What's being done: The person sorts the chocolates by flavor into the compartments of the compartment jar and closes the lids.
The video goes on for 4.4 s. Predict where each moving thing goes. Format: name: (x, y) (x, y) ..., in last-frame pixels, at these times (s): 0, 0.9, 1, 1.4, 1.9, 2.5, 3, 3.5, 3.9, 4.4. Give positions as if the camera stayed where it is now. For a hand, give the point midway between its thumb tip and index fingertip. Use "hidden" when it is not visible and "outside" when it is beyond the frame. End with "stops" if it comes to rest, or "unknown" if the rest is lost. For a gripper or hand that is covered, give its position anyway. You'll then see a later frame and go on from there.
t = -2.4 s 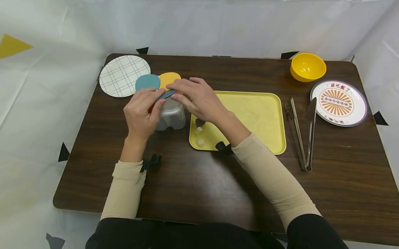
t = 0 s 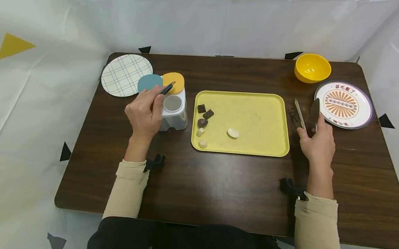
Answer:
metal tongs: (309, 126) (269, 138) (266, 139) (265, 140) (265, 138) (262, 128) (239, 108) (218, 98) (210, 98) (210, 98)
oval white chocolate: (233, 133) (233, 133) (233, 133) (233, 133) (233, 130) (226, 119) (203, 102) (175, 97) (171, 98) (171, 99)
right hand: (308, 120) (260, 134) (256, 137) (253, 137) (253, 135) (248, 126) (228, 108) (206, 102) (199, 102) (199, 102)

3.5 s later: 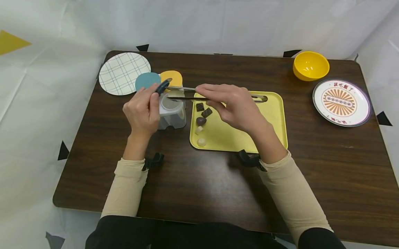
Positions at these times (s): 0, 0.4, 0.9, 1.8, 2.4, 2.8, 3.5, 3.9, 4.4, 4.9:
metal tongs: (216, 96) (208, 96) (208, 96) (232, 121) (233, 126) (231, 125) (230, 124) (231, 126) (232, 123) (237, 106)
small white chocolate: (198, 130) (198, 130) (198, 130) (198, 130) (198, 130) (198, 130) (198, 130) (199, 131) (198, 127) (196, 106)
right hand: (204, 100) (197, 100) (197, 100) (221, 122) (220, 128) (219, 128) (217, 127) (218, 128) (219, 126) (224, 109)

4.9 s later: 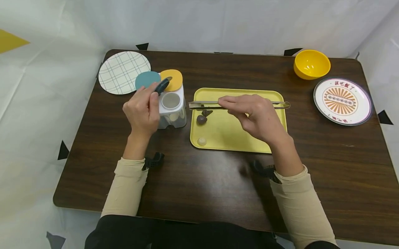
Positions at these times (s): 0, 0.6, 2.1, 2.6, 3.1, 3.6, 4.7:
metal tongs: (238, 105) (215, 94) (232, 117) (235, 134) (234, 135) (235, 134) (238, 110)
small white chocolate: (196, 106) (172, 97) hidden hidden hidden hidden hidden
round white chocolate: (202, 141) (202, 141) (202, 141) (202, 141) (202, 141) (202, 139) (198, 112)
right hand: (224, 109) (204, 99) (220, 118) (222, 136) (221, 137) (223, 136) (225, 114)

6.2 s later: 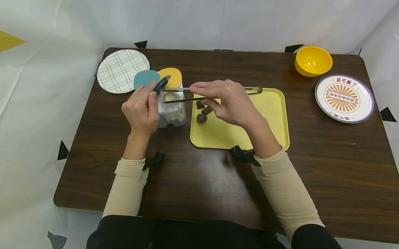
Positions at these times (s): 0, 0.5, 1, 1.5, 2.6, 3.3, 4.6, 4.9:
metal tongs: (211, 93) (211, 96) (225, 106) (245, 107) (311, 119) (310, 121) (309, 130) (309, 130)
left hand: (159, 89) (160, 89) (160, 89) (159, 89) (160, 90) (161, 90) (170, 100) (169, 98)
right hand: (199, 98) (200, 100) (214, 108) (238, 105) (309, 110) (308, 114) (228, 101) (187, 109)

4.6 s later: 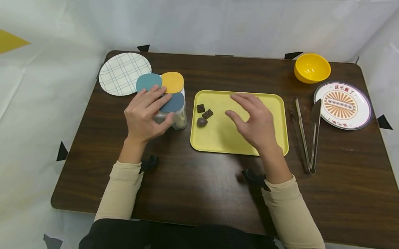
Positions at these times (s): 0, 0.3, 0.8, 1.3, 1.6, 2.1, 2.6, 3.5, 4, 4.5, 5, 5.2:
left hand: (173, 103) (171, 101) (170, 100) (170, 101) (170, 102) (169, 102) (160, 104) (165, 111) (170, 108) (171, 107) (171, 105) (170, 103)
right hand: (229, 105) (189, 112) (177, 110) (177, 109) (177, 108) (177, 109) (179, 106) (175, 111) (173, 110) (175, 108) (174, 106) (173, 105)

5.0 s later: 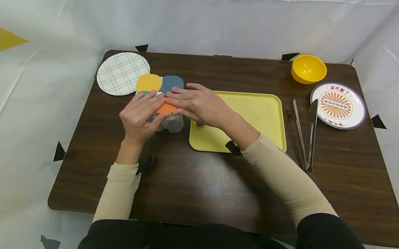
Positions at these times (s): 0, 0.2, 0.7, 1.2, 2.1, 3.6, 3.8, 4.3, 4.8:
metal tongs: (307, 134) (307, 134) (307, 134) (307, 134) (307, 134) (307, 123) (308, 123) (293, 118) (247, 127)
left hand: (171, 105) (170, 103) (163, 97) stops
right hand: (174, 106) (173, 105) (173, 97) (179, 97) (296, 109) (305, 119) (305, 119) (287, 113) (235, 123)

